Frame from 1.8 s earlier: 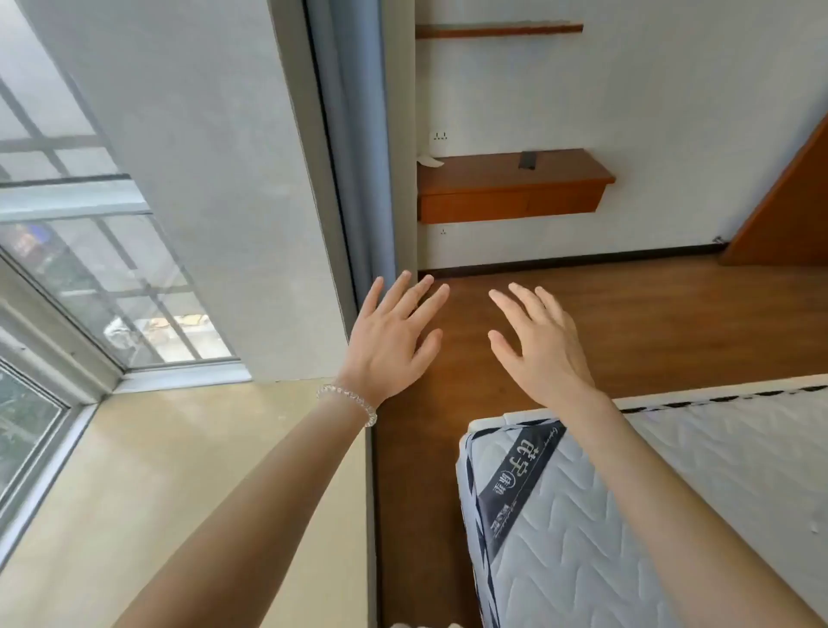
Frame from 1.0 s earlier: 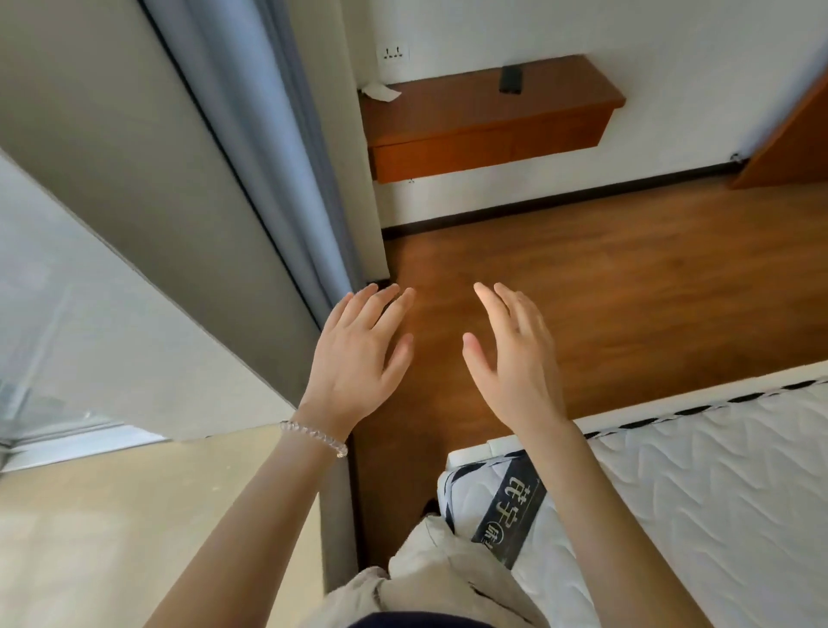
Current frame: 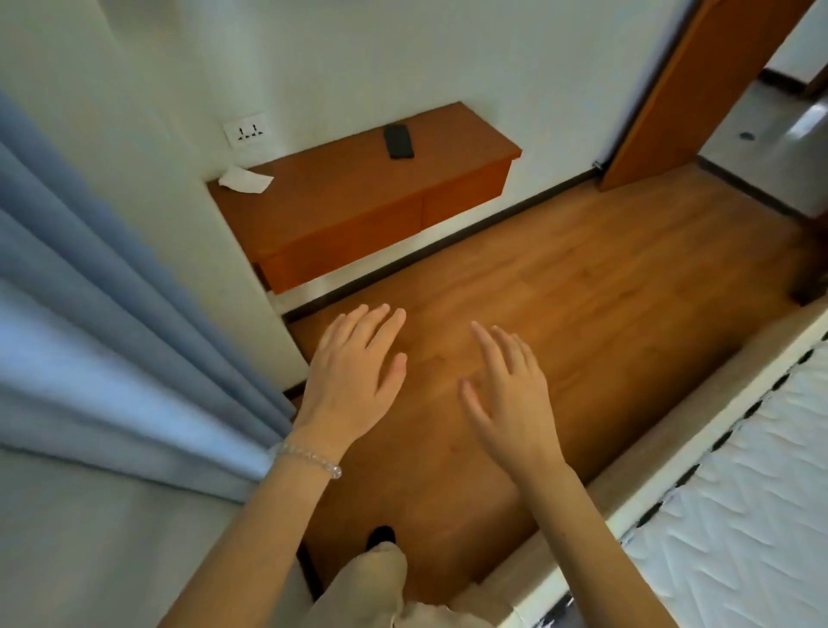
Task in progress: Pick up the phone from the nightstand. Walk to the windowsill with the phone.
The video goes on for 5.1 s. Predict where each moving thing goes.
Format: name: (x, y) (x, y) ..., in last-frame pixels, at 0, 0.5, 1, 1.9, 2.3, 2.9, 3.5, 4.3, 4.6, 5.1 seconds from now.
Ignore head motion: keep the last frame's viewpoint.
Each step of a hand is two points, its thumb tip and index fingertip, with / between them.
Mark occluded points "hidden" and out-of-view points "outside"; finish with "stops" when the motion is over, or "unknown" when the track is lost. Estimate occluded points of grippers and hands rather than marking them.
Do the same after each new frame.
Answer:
black smartphone: (399, 141) (399, 141) (399, 141) (399, 141) (399, 141) (399, 135) (403, 121) (387, 81) (372, 112) (344, 170)
left hand: (402, 353)/(397, 315) (387, 256)/(383, 232) (440, 140)/(430, 120) (391, 90)/(383, 77) (404, 115)/(392, 105) (414, 145)/(386, 133) (419, 122)/(393, 121) (402, 80)/(381, 74) (383, 115)/(365, 98) (359, 155)/(329, 162)
right hand: (461, 374)/(475, 325) (442, 262)/(452, 225) (489, 141)/(492, 119) (431, 88)/(432, 74) (428, 100)/(425, 85) (433, 108)/(427, 94) (430, 92)/(425, 78) (409, 70)/(398, 55) (390, 83)/(372, 66) (349, 133)/(320, 116)

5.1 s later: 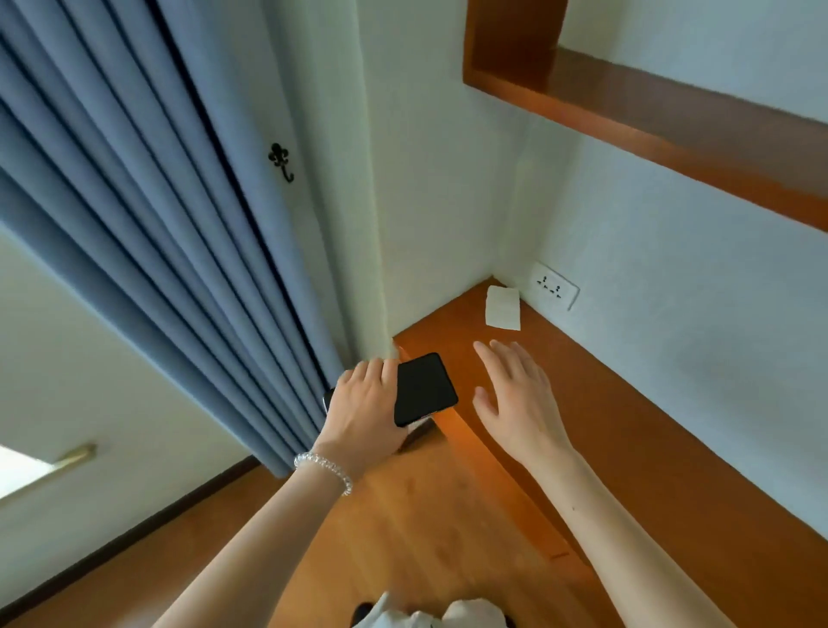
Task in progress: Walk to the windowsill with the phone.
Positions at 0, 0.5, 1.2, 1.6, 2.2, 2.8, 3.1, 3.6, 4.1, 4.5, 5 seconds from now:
black smartphone: (392, 395) (151, 439) outside outside outside outside outside outside outside outside outside
left hand: (417, 409)/(400, 373) (174, 454)/(149, 424) outside outside outside outside outside outside outside outside outside
right hand: (475, 387)/(481, 341) (237, 390)/(225, 349) outside outside outside outside outside outside outside outside outside

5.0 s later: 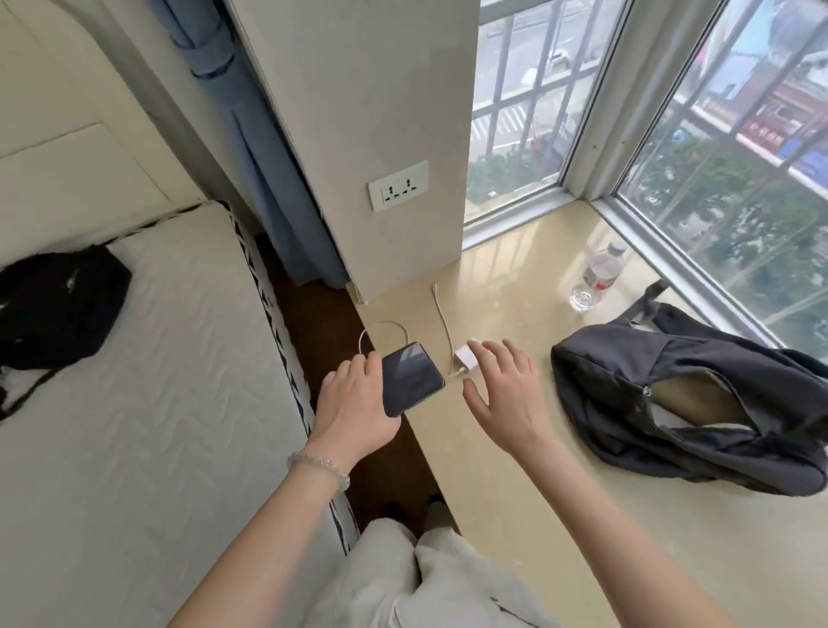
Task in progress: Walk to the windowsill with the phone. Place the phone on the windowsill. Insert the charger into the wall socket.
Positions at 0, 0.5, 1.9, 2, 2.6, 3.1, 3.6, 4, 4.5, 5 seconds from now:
black smartphone: (383, 388) (387, 307) (507, 431) (507, 432) (506, 434) (506, 432) (499, 422) stops
white charger plug: (467, 357) (467, 357) (467, 357) (467, 357) (467, 357) (467, 357) (471, 354) (473, 355) (459, 290) (412, 216)
white charging cable: (406, 333) (406, 333) (406, 333) (406, 333) (406, 333) (406, 333) (406, 333) (406, 333) (402, 357) (424, 341)
left hand: (399, 409)/(382, 366) (394, 329)/(391, 296) (501, 416)/(503, 414) (500, 419)/(504, 417) (497, 419)/(501, 418) (499, 415)/(503, 409) (461, 341)/(463, 328) (421, 332)/(416, 315) (417, 286)/(415, 281) (402, 199)/(415, 214)
right hand: (469, 380)/(475, 349) (458, 330)/(474, 307) (526, 436)/(526, 442) (526, 438)/(528, 442) (526, 438)/(523, 444) (530, 433)/(531, 441) (488, 354)/(485, 362) (455, 345)/(481, 356) (446, 281)/(451, 284) (403, 219)/(406, 215)

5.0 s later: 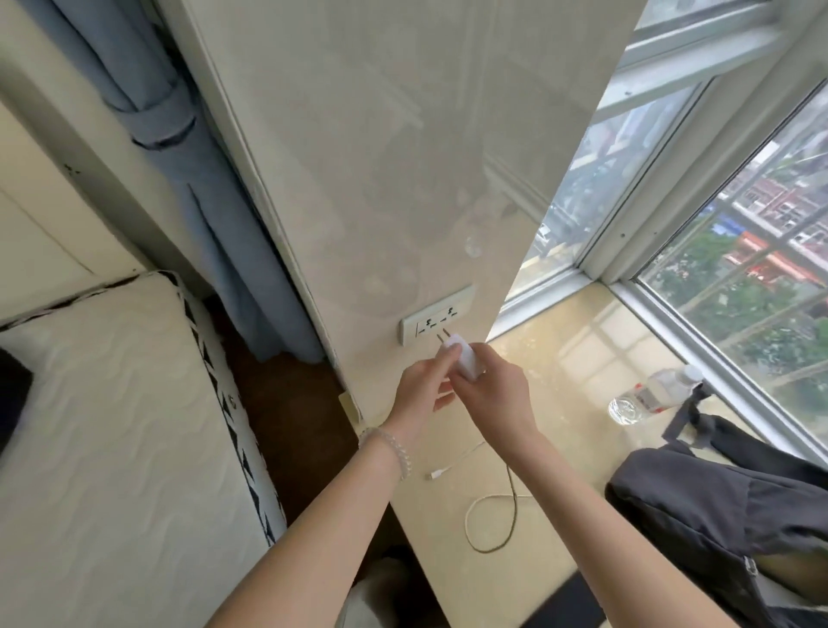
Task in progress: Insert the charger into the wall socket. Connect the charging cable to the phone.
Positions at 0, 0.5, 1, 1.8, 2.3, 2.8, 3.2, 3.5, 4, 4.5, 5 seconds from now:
white charger plug: (462, 357) (443, 352) (449, 349) (446, 350) (438, 343) stops
white charging cable: (492, 546) (502, 521) (503, 536) (487, 532) (494, 512) (486, 504) (511, 459) (540, 467) (632, 507) (679, 544) (652, 551)
left hand: (459, 348)/(473, 364) (450, 347)/(455, 358) (451, 344)/(458, 360) (447, 343)/(450, 364) (442, 336)/(444, 354) (444, 343)/(454, 359) (446, 428)/(465, 439) (542, 506)/(562, 499) outside outside outside
right hand: (456, 370)/(458, 362) (441, 363)/(443, 364) (442, 361)/(445, 367) (436, 363)/(437, 365) (430, 355)/(431, 365) (430, 356)/(441, 348) (497, 461)/(496, 481) (579, 498)/(575, 526) (754, 609)/outside outside outside

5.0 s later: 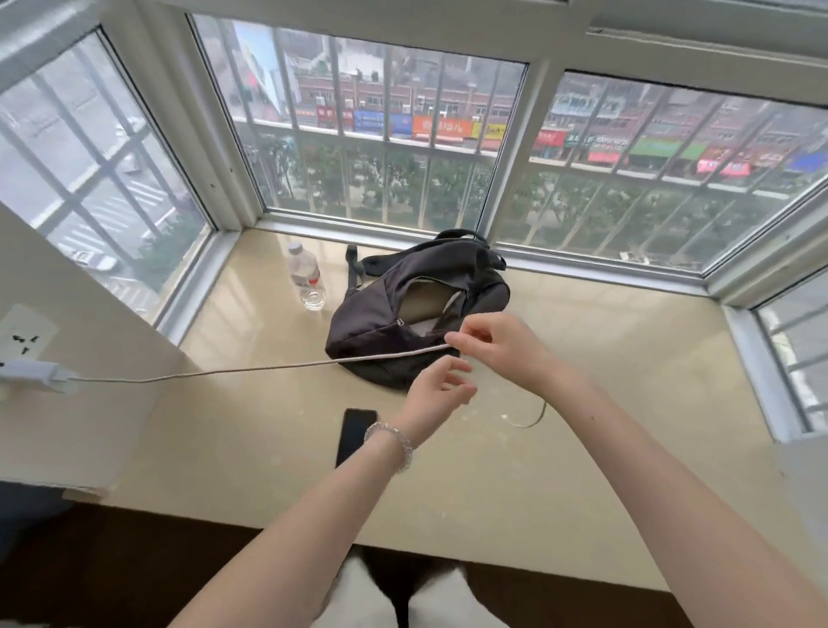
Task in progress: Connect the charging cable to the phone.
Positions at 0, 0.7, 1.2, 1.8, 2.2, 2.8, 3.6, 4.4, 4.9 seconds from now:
black smartphone: (354, 440) (354, 440) (354, 440) (354, 440) (354, 440) (354, 440) (351, 440) (397, 364) (428, 377)
white charging cable: (336, 361) (400, 419) (306, 490) (291, 478) (255, 477) (224, 470) (216, 444) (154, 491) (197, 534)
left hand: (473, 387)/(472, 375) (511, 354)/(525, 360) (418, 385)/(433, 404) (425, 404)/(427, 409) (377, 412)/(380, 417) (306, 399)/(316, 414) (275, 406)/(286, 415) (356, 371)/(361, 399) (401, 393)/(402, 423)
right hand: (448, 335)/(472, 355) (591, 367)/(607, 396) (551, 385)/(566, 411) (461, 395)/(470, 416) (384, 398)/(394, 413) (351, 394)/(344, 399) (325, 447)/(360, 433) (376, 322)/(377, 344) (414, 333)/(412, 356)

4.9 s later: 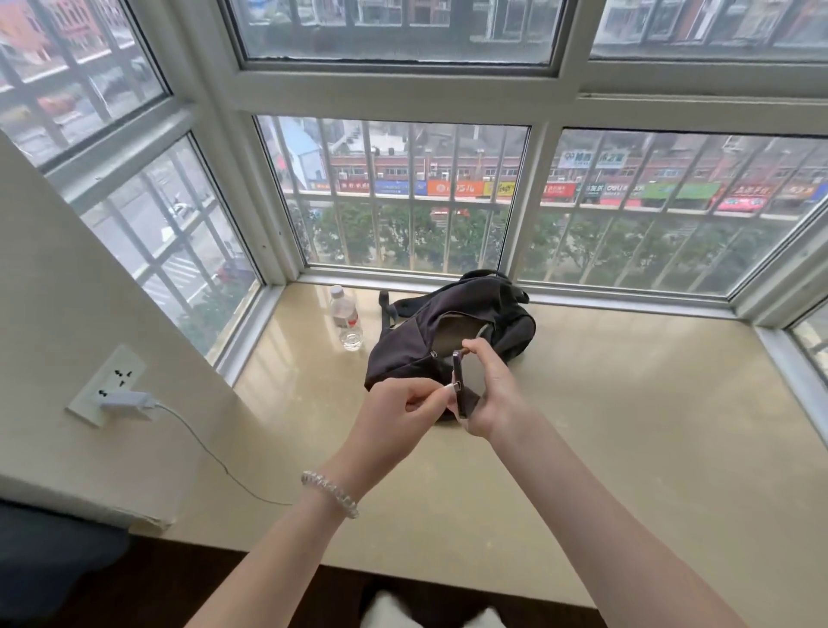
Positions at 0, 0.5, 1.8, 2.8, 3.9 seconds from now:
black smartphone: (470, 382) (480, 357) (314, 370) (255, 435) (254, 437)
white charging cable: (290, 504) (313, 477) (254, 466) (210, 495) (214, 495)
left hand: (451, 385)/(453, 412) (448, 378)/(422, 407) (240, 468)/(264, 443) (229, 462)/(223, 458) (225, 461)/(224, 448)
right hand: (455, 342)/(454, 364) (458, 328)/(464, 347) (285, 367)/(328, 360) (239, 438)/(266, 430) (278, 437)/(271, 437)

